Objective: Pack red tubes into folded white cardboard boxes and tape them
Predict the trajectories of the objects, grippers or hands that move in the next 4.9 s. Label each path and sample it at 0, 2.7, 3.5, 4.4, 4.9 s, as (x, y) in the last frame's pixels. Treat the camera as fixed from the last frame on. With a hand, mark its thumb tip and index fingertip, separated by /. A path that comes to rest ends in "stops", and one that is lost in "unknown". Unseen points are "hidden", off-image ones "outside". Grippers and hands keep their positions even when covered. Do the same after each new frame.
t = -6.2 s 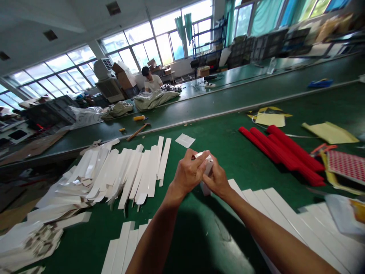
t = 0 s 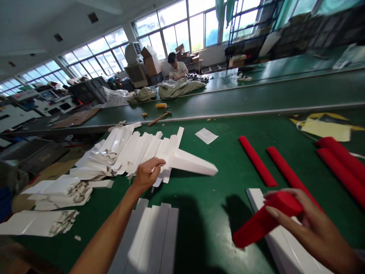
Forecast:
white cardboard box: (188, 162) (263, 203) (258, 201) (257, 201) (253, 205)
red tube: (265, 221) hidden (278, 196) hidden hidden
left hand: (160, 166)/(166, 165) (269, 214)/(254, 184) (269, 212)/(246, 182) (256, 185)/(247, 168) (266, 192)/(266, 170)

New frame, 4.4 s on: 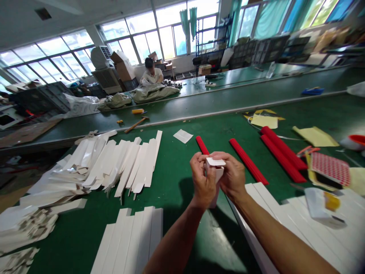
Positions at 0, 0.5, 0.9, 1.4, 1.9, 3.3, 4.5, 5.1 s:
white cardboard box: (215, 179) (217, 184) (217, 186) (224, 187) (241, 185) (218, 190) (225, 184) (219, 186)
left hand: (210, 166)/(205, 154) (216, 169)/(215, 153) (216, 169)/(221, 160) (216, 176)/(221, 162) (216, 175)/(225, 163) (213, 172)/(221, 163) (228, 182)/(217, 161) (225, 194)/(228, 173)
right hand: (219, 160)/(216, 160) (207, 177)/(215, 157) (207, 177)/(210, 159) (206, 180)/(205, 161) (351, 213)/(344, 209) (324, 222)/(335, 225) (227, 178)/(237, 188) (226, 184)/(236, 184)

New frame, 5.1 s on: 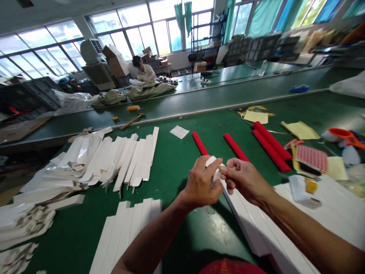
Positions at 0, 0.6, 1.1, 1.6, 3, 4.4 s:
white cardboard box: (214, 169) (188, 224) (162, 254) (135, 251) (121, 232) (121, 232)
white cardboard box: (153, 148) (153, 148) (153, 148) (153, 148) (157, 153) (196, 162)
white cardboard box: hidden hidden hidden hidden (151, 151) (163, 143)
row of white cardboard boxes: (123, 234) (123, 234) (121, 272) (99, 267) (85, 240) (85, 240)
left hand: (220, 178)/(223, 159) (201, 173)/(190, 158) (173, 222)/(160, 206) (156, 233)/(146, 211) (161, 176)/(154, 165) (199, 142)/(181, 139)
right hand: (221, 168)/(230, 170) (192, 199)/(197, 201) (176, 231)/(183, 231) (191, 190)/(196, 192) (186, 178)/(189, 182) (198, 168)/(196, 159)

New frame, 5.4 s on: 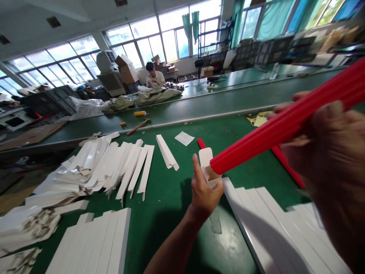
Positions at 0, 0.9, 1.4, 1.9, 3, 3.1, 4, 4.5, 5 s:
white cardboard box: (211, 177) (207, 188) (207, 181) (208, 188) (206, 190) (206, 190) (204, 184) (204, 184) (201, 182)
red tube: (291, 122) (210, 161) (209, 175) (208, 186) (207, 180) (206, 180) hidden hidden hidden
left hand: (218, 180)/(192, 156) (220, 190)/(194, 164) (216, 189)/(197, 164) (204, 177)/(200, 161) (198, 181)/(201, 172) (199, 179)/(201, 171) (200, 185)/(203, 167) (203, 181)/(206, 169) (207, 183)/(208, 168)
right hand: (318, 103)/(294, 99) (204, 191)/(198, 168) (216, 172)/(205, 168) (207, 175)/(206, 166) (209, 173)/(203, 167) (208, 174)/(204, 167) (195, 189)/(202, 170) (195, 185)/(201, 168) (195, 186)/(198, 170)

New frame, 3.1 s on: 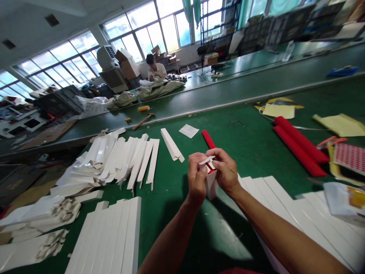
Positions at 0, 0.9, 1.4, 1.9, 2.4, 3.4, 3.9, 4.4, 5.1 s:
white cardboard box: (210, 179) (208, 176) (209, 172) (205, 169) (240, 176) (247, 180) (211, 183) (190, 182) (187, 178)
left hand: (203, 167)/(206, 160) (205, 173)/(207, 156) (207, 169)/(210, 158) (212, 171)/(212, 157) (210, 172)/(221, 158) (212, 173)/(224, 160) (210, 172)/(216, 159) (215, 173)/(204, 151) (213, 178)/(216, 159)
right hand: (212, 163)/(208, 157) (200, 178)/(206, 159) (200, 174)/(205, 158) (200, 175)/(203, 160) (235, 177)/(237, 160) (354, 214)/(364, 223) (316, 204)/(331, 215) (211, 168)/(216, 173) (211, 170)/(221, 172)

